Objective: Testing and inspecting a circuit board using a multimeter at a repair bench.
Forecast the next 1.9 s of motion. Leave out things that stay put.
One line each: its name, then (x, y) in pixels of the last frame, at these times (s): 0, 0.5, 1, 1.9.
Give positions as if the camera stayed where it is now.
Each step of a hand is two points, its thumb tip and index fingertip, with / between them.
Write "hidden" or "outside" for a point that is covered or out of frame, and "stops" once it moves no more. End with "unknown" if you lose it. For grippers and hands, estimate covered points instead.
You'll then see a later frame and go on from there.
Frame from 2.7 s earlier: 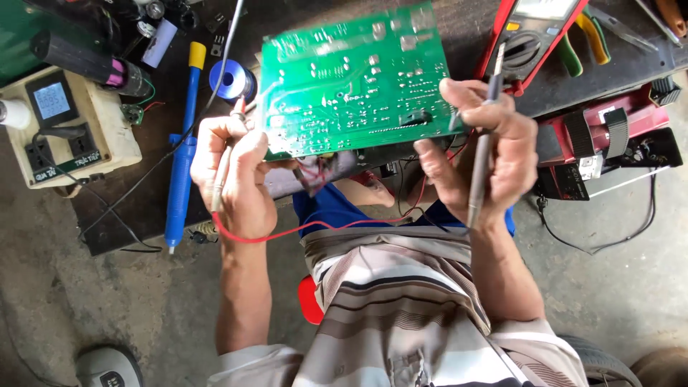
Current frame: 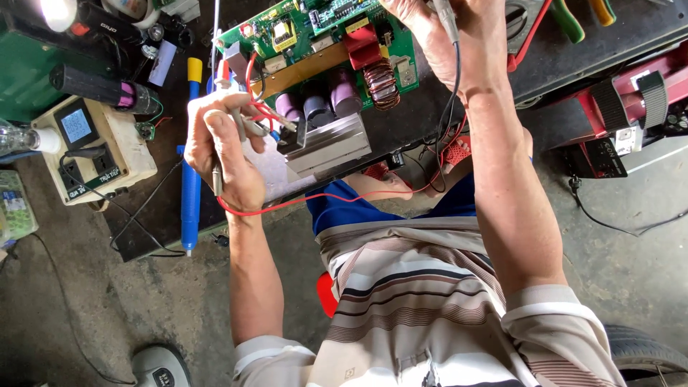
green circuit board with heatsink: (320, 71) (319, 73) (322, 73) (327, 131)
red-lead multimeter probe: (219, 129) (215, 128) (222, 105) hidden
left hand: (212, 115)/(246, 97) (208, 119)/(240, 106) (211, 102)/(234, 80) (233, 136)/(253, 127)

